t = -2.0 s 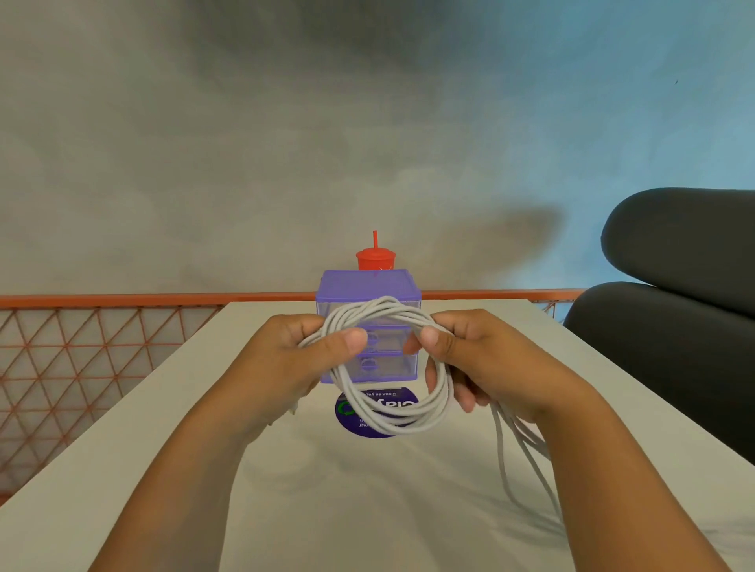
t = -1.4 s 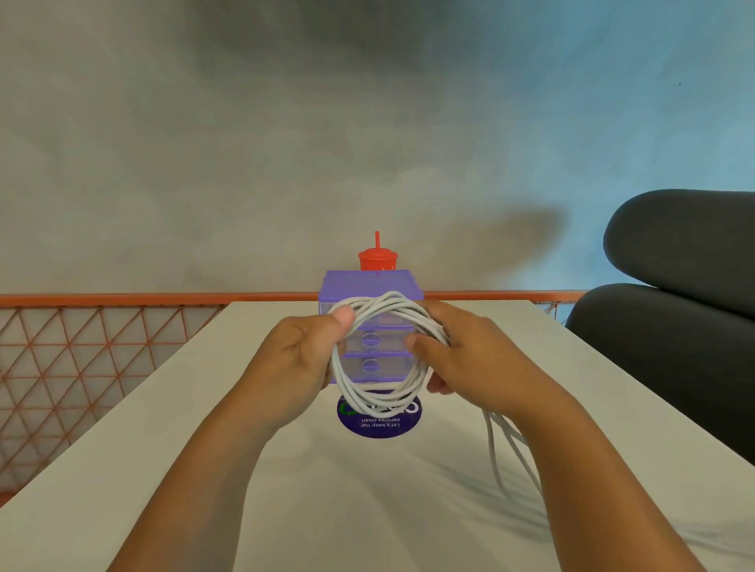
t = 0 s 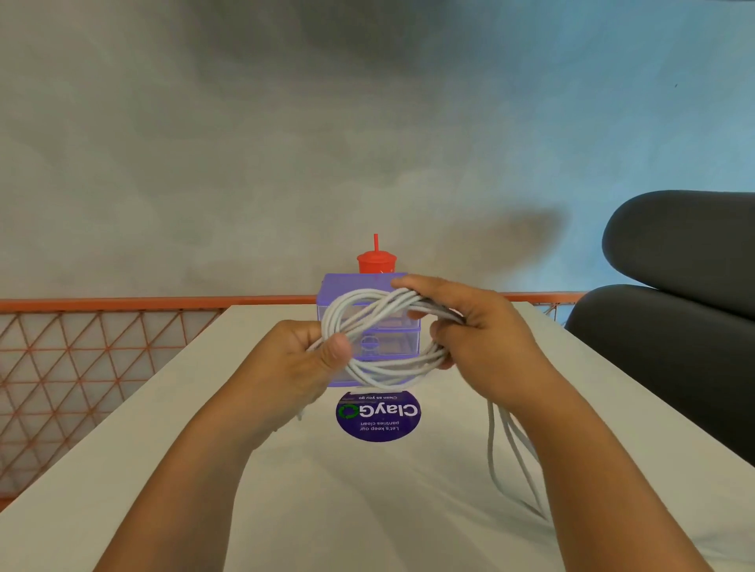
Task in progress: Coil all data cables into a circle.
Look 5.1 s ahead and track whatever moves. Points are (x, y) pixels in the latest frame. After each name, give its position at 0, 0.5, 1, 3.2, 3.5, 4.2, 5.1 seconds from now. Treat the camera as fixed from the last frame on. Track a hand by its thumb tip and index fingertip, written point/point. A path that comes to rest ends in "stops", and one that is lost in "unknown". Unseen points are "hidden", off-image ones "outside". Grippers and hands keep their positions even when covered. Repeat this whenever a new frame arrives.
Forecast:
bundle of white data cables: (387, 304) (388, 295) (373, 304) (397, 336) (396, 343) (394, 315) (398, 316)
left hand: (354, 348)/(353, 392) (410, 346)/(368, 366) (356, 307)/(322, 357) unknown
right hand: (439, 322)/(392, 283) (420, 332)/(396, 296) (378, 376)/(389, 308) (389, 299)/(375, 309) (392, 312)/(374, 321) (398, 294)/(368, 302) (381, 384)/(386, 320)

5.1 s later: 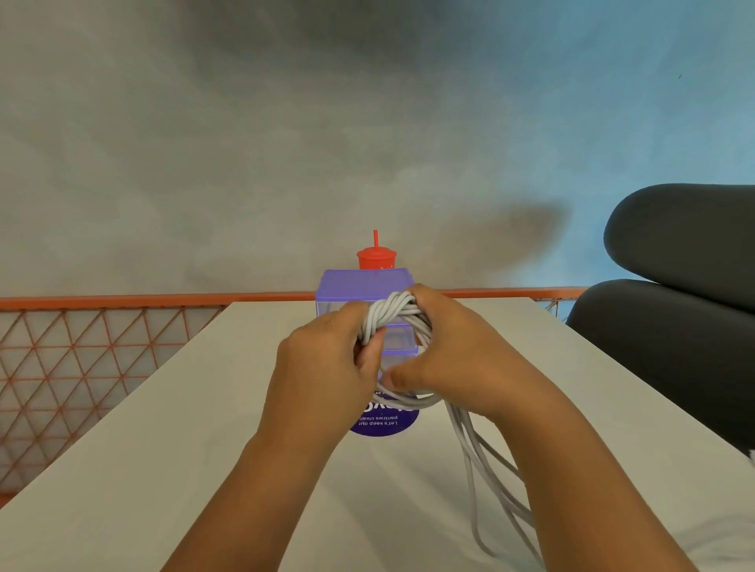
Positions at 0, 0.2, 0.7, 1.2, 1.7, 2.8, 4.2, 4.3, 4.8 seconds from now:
bundle of white data cables: (393, 310) (389, 311) (395, 303) (404, 301) (399, 304) (329, 284) (367, 265) (376, 268) (367, 268)
left hand: (390, 333)/(377, 324) (381, 323)/(374, 317) (388, 337)/(412, 319) (401, 326)/(412, 344) (394, 318)/(405, 368) (251, 254)/(284, 304) (343, 271)/(350, 343) (356, 276)/(365, 348) (345, 265)/(370, 284)
right hand: (376, 378)/(382, 315) (391, 350)/(388, 308) (390, 319)/(384, 321) (407, 317)/(395, 309) (400, 312)/(389, 312) (330, 365)/(334, 263) (391, 287)/(364, 313) (388, 299)/(376, 306) (408, 291)/(378, 218)

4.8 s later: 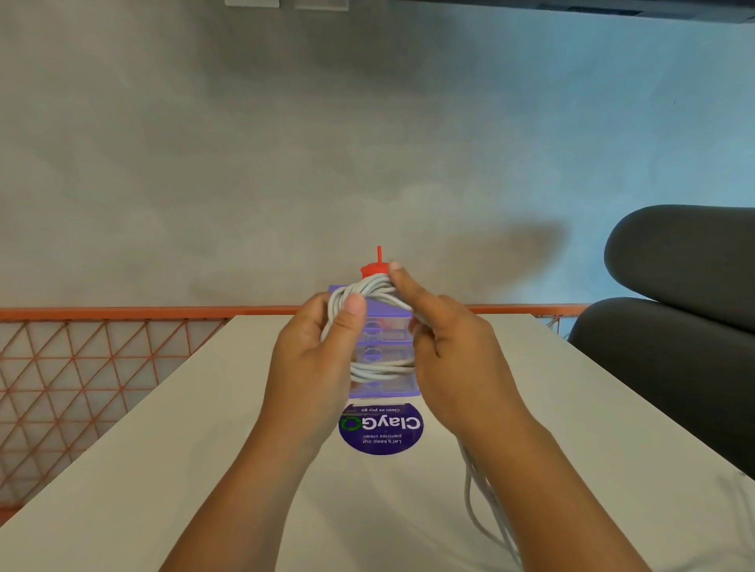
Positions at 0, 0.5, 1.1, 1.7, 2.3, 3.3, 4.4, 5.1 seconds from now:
bundle of white data cables: (377, 290) (384, 300) (394, 313) (377, 298) (393, 284) (359, 308) (256, 320) (351, 277)
left hand: (357, 287)/(381, 306) (354, 301)/(388, 324) (382, 303)/(392, 280) (335, 276)/(338, 351) (409, 329)/(396, 342) (291, 269)/(283, 347) (118, 250)/(151, 319) (177, 199)/(205, 300)
right hand: (416, 312)/(389, 242) (412, 338)/(397, 244) (415, 311)/(410, 326) (384, 333)/(392, 292) (420, 314)/(419, 300) (466, 363)/(444, 383) outside outside

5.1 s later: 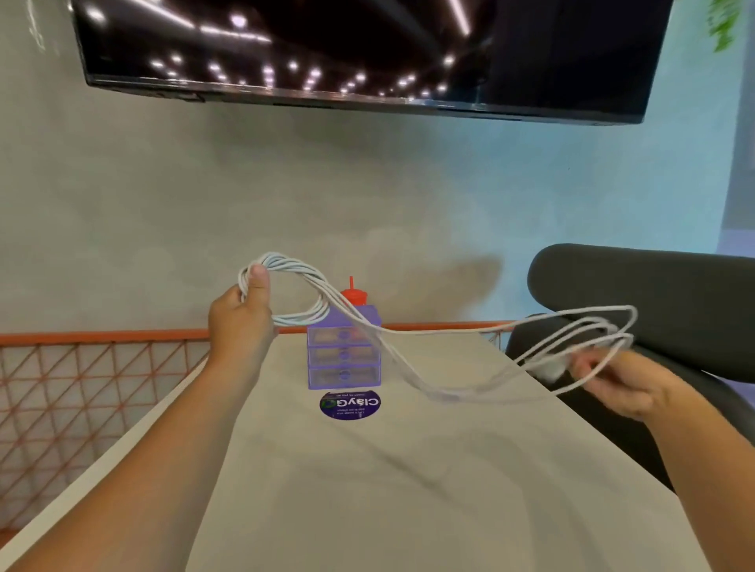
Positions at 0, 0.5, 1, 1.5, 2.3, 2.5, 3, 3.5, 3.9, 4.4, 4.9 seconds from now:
bundle of white data cables: (328, 291) (328, 296) (344, 314) (354, 323) (381, 303) (381, 301) (390, 308) (403, 299) (409, 299) (331, 301) (344, 303)
left hand: (253, 258)/(263, 302) (263, 278)/(283, 306) (292, 301)/(310, 326) (300, 309)/(320, 332) (332, 296)/(358, 321) (335, 298)/(363, 323) (358, 299)/(382, 325) (397, 321)/(394, 323) (383, 315)/(385, 324) (304, 322)/(302, 330) (356, 320)/(352, 328)
right hand: (561, 351)/(566, 345) (435, 399)/(439, 390) (390, 385)/(394, 383) (379, 354)/(378, 352) (371, 328)/(361, 326) (368, 333)/(366, 327) (374, 337)/(368, 327) (384, 312)/(364, 314) (372, 311)/(354, 309) (319, 366)/(310, 391) (315, 341)/(333, 316)

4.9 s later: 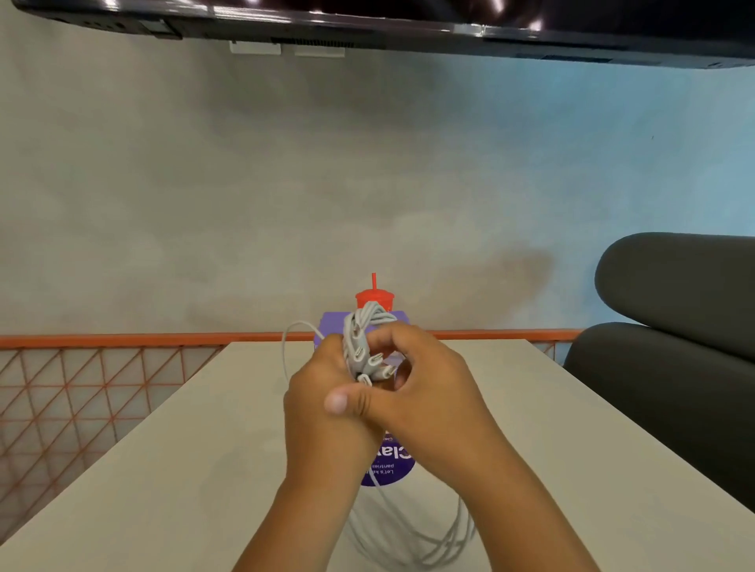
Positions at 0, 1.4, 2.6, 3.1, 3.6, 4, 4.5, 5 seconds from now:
bundle of white data cables: (366, 323) (324, 341) (368, 325) (371, 306) (376, 296) (396, 289) (425, 298) (393, 284)
left hand: (386, 352)/(378, 365) (255, 316)/(258, 372) (328, 329)/(324, 357) (314, 319)/(324, 348) (306, 316)/(327, 343) (340, 318)/(371, 337) (371, 324)/(413, 367) (373, 328)/(377, 321)

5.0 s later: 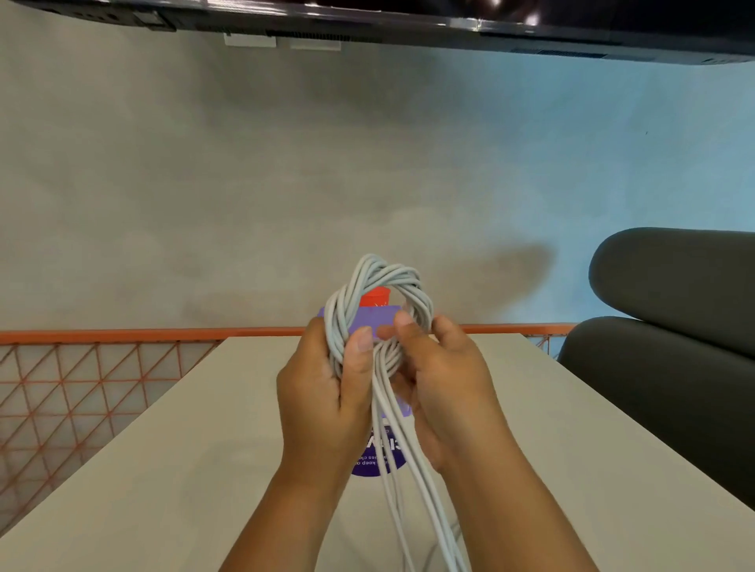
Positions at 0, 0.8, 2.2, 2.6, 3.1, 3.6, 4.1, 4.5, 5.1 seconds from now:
bundle of white data cables: (389, 277) (409, 278) (397, 357) (403, 321) (388, 300) (394, 297) (386, 299) (402, 299) (401, 294)
left hand: (370, 319)/(373, 313) (377, 302)/(387, 377) (379, 373)/(386, 365) (394, 341)/(404, 341) (374, 306)/(395, 330) (369, 312)/(406, 322) (329, 300)/(391, 319) (369, 305)/(393, 346) (360, 318)/(376, 363)
right hand: (391, 313)/(383, 304) (416, 351)/(398, 302) (394, 383)/(363, 354) (393, 349)/(400, 290) (407, 342)/(390, 285) (409, 403)/(387, 261) (410, 321)/(386, 294) (405, 329)/(402, 316) (408, 328)/(406, 341)

